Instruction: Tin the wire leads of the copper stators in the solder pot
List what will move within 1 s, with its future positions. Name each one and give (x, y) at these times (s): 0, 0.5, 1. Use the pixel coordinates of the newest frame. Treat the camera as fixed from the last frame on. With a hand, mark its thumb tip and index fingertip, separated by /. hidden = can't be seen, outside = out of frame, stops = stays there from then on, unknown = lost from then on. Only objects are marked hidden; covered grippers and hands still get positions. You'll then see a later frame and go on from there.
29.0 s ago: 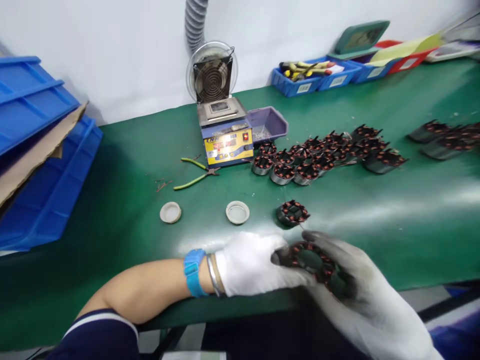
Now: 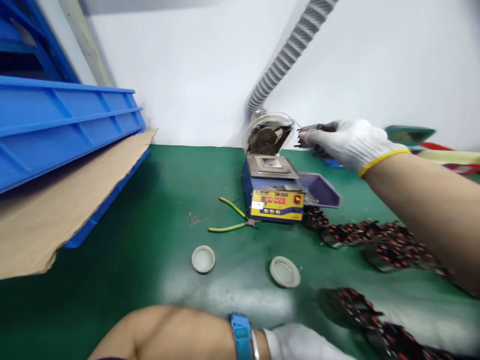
black stator with copper windings: (318, 138) outside outside
right hand: (286, 136)/(303, 145) outside unknown

